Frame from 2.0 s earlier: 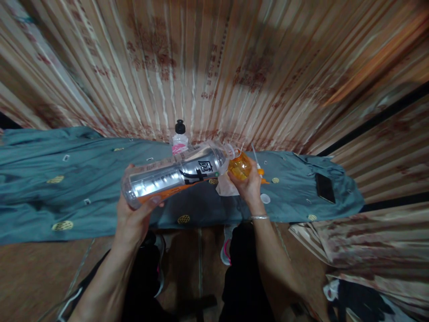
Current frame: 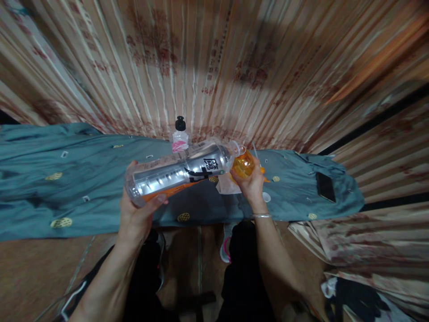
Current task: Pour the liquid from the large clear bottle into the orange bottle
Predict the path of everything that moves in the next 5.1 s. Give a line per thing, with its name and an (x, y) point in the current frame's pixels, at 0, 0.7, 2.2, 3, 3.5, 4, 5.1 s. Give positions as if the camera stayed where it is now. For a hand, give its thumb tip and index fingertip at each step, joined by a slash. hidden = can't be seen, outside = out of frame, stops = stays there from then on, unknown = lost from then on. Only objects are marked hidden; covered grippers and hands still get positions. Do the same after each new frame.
large clear bottle with silver label: (181, 172) (184, 172) (182, 165) (185, 161) (181, 164) stops
left hand: (168, 193)/(139, 164) (171, 194)/(142, 165) (171, 182)/(149, 165) (166, 169)/(150, 155) (164, 173)/(146, 157) (168, 174)/(144, 154) (171, 175)/(145, 154)
right hand: (231, 169)/(245, 156) (232, 167)/(245, 156) (229, 163)/(243, 152) (227, 165)/(248, 146) (227, 167)/(244, 148) stops

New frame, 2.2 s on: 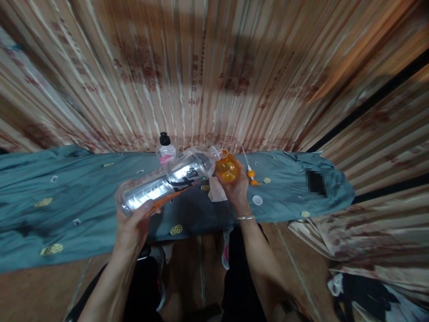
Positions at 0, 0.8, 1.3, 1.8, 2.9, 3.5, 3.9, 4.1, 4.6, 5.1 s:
left hand: (156, 199)/(135, 185) (151, 187)/(136, 174) (149, 191)/(132, 177) (152, 192)/(129, 175) (155, 193)/(130, 175) (154, 194)/(127, 174) stops

